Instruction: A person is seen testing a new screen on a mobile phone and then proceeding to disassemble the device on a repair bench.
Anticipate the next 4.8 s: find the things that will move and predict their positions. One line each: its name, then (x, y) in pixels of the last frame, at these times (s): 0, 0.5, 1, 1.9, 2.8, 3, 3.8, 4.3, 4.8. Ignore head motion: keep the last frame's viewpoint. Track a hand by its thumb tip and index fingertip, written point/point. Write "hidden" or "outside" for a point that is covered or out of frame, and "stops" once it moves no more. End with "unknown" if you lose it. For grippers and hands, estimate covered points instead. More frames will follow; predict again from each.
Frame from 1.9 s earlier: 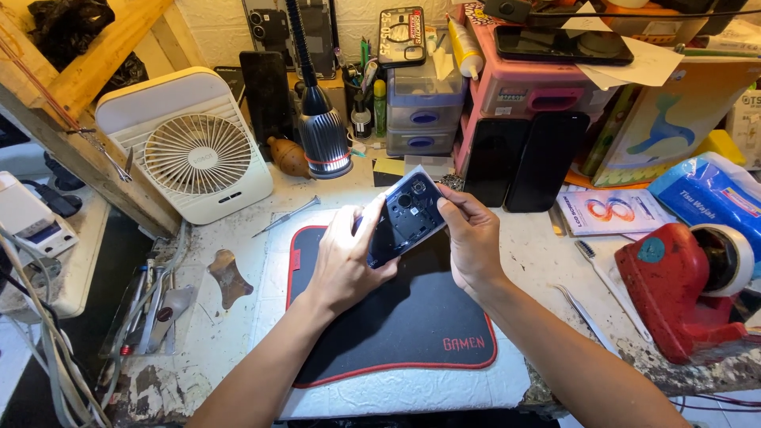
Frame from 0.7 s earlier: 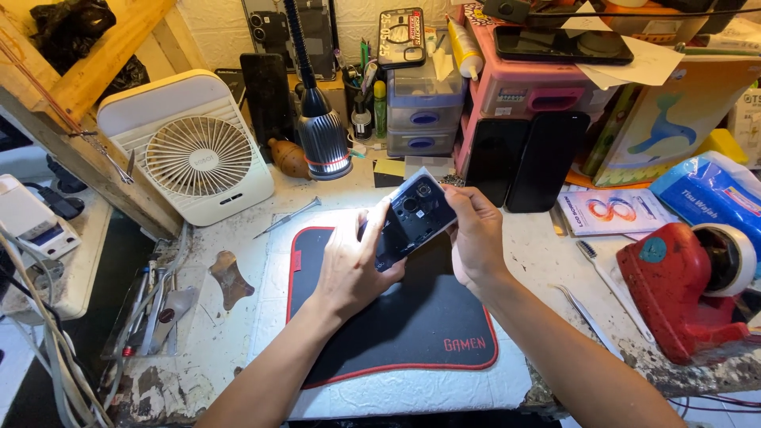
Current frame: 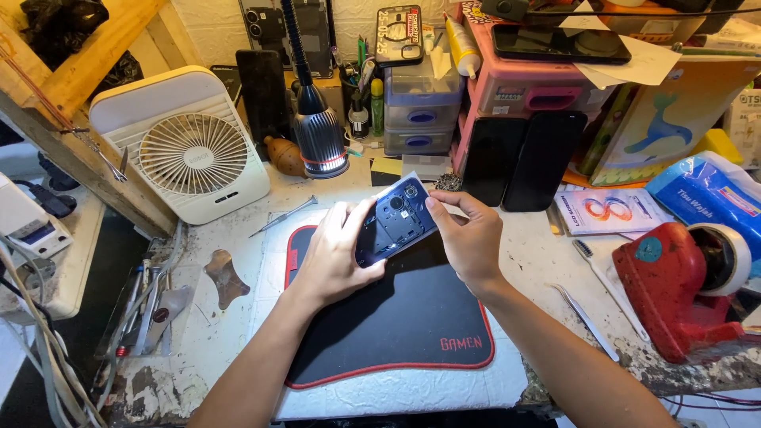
blue phone body without screen: (391, 222) (393, 222) (392, 223) (335, 205) (304, 201) (307, 203) (319, 208) (302, 207) (289, 206)
LCD screen packet with colorful 8: hidden (412, 237) (412, 238) (378, 243) (379, 251) (378, 253) (411, 241) (421, 215) (395, 279)
left hand: (383, 261)/(374, 195) (382, 263)/(376, 196) (384, 265)/(377, 197) (329, 208)/(345, 189) (283, 200)/(325, 185) (287, 202)/(324, 186) (296, 194)/(349, 210) (291, 187)/(321, 191) (276, 187)/(304, 196)
right hand: (426, 200)/(427, 195) (439, 199)/(431, 202) (446, 197)/(436, 200) (428, 221)/(417, 220) (423, 247)/(413, 241) (422, 250)/(414, 243) (451, 230)/(443, 229) (471, 208)/(463, 171) (424, 236)/(416, 225)

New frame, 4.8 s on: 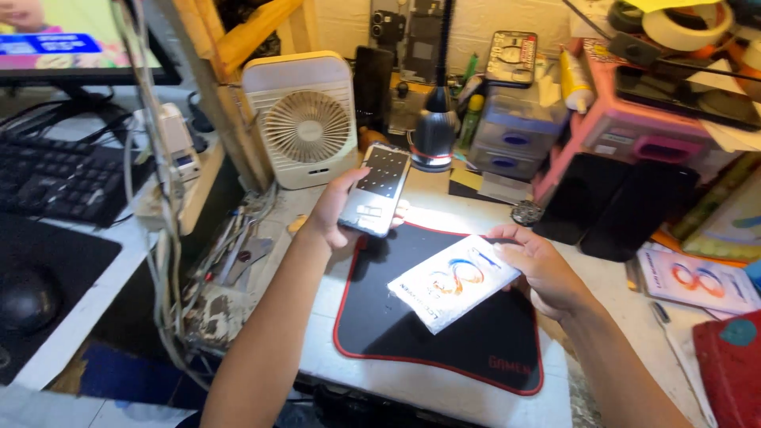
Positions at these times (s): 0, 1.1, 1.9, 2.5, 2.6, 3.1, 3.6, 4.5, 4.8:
blue phone body without screen: (376, 189) (446, 201) (417, 202) (426, 206) (430, 203) (430, 200) (442, 191) stops
LCD screen packet with colorful 8: (455, 282) (279, 244) (287, 240) stops
left hand: (372, 168)/(389, 183) (396, 212)/(398, 197) (423, 209)/(431, 211) (427, 211)/(429, 204) (434, 206)/(437, 198) (432, 200)/(439, 189) (435, 208)/(440, 174) (426, 197)/(435, 173) (427, 194)/(434, 170)
right hand: (495, 248)/(488, 237) (292, 194)/(301, 195) (457, 229)/(455, 227) (451, 228)/(444, 238) (448, 230)/(447, 231) (446, 231)/(445, 224) (463, 219)/(460, 212) (463, 226)/(465, 205) (464, 230)/(467, 202)

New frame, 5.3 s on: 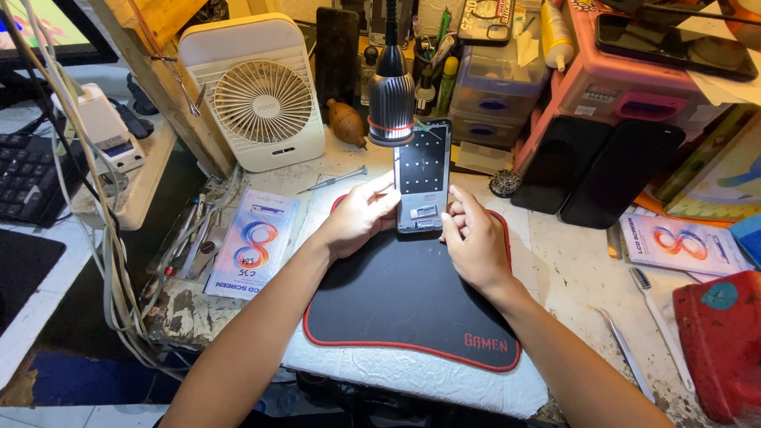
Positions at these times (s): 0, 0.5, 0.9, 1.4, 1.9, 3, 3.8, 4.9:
left hand: (406, 196)/(413, 165) (409, 201)/(401, 163) (408, 199)/(398, 163) (410, 200)/(400, 160) (414, 202)/(404, 161) stops
right hand: (449, 218)/(452, 190) (415, 234)/(413, 230) (409, 232)/(409, 233) (413, 231)/(415, 231) (412, 232)/(413, 234) (413, 236)/(412, 236) (416, 234)/(416, 241) (424, 222)/(426, 205)

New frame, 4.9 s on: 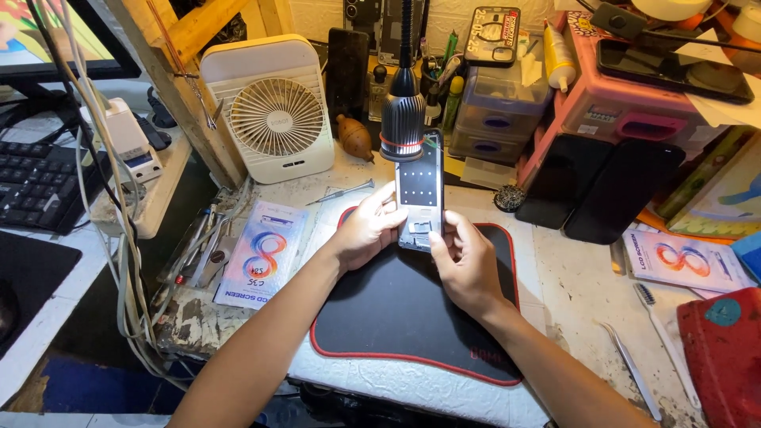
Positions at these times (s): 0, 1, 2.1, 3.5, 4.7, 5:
blue phone body without screen: (420, 193) (392, 209) (394, 216) (392, 198) (404, 226) (414, 231)
left hand: (411, 208)/(415, 177) (354, 174)/(426, 186) (359, 182)/(425, 197) (358, 163)/(422, 185) (409, 201)/(419, 194) (420, 210)/(424, 197)
right hand: (431, 234)/(432, 217) (409, 254)/(398, 229) (417, 252)/(408, 218) (402, 261)/(389, 223) (442, 232)/(427, 222) (451, 224)/(438, 208)

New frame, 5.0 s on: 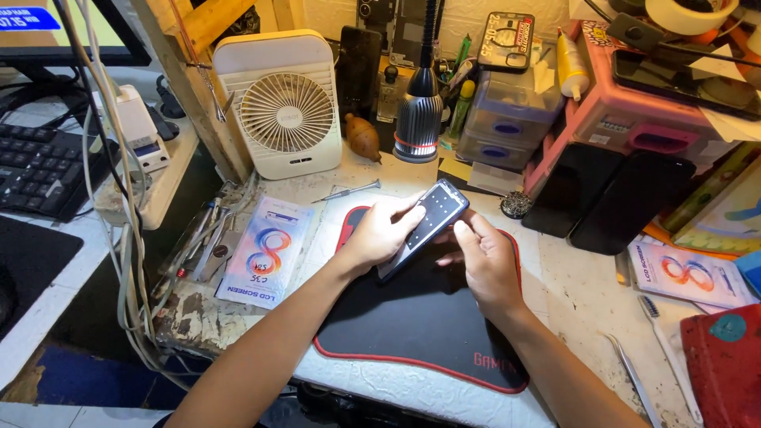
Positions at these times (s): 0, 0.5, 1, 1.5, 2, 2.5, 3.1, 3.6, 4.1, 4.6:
blue phone body without screen: (422, 228) (424, 216) (438, 218) (422, 207) (405, 205) (404, 216) (406, 212) (402, 217) stops
left hand: (430, 207)/(433, 195) (429, 215)/(424, 183) (419, 206)/(416, 166) (412, 194)/(408, 172) (418, 205)/(399, 169) (418, 224)/(401, 174) (410, 218)/(393, 166) (416, 209)/(390, 175) (417, 202)/(392, 174) (413, 201)/(388, 174)
right hand: (460, 222)/(447, 206) (469, 222)/(451, 213) (469, 215)/(458, 232) (431, 241)/(437, 220) (423, 252)/(426, 224) (432, 253)/(435, 224) (433, 249)/(436, 223) (428, 249)/(425, 234) stops

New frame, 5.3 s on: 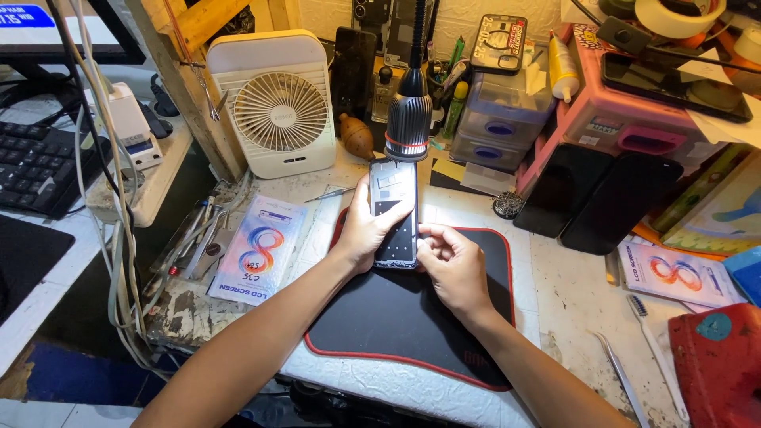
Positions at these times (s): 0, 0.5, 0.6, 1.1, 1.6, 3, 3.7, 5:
blue phone body without screen: (395, 214) (400, 215) (401, 216) (422, 239) (411, 234) (411, 220) (409, 225) (408, 234)
left hand: (411, 203)/(386, 171) (421, 210)/(396, 169) (422, 210)/(396, 169) (446, 240)/(428, 190) (430, 227)/(425, 185) (420, 253)/(416, 182) (419, 259)/(418, 193) (422, 266)/(420, 206)
right hand: (422, 247)/(420, 228) (422, 248)/(426, 224) (423, 248)/(427, 223) (461, 208)/(468, 187) (470, 214)/(456, 207) (457, 215)/(445, 213) (450, 236)/(440, 217) (446, 238)/(429, 229)

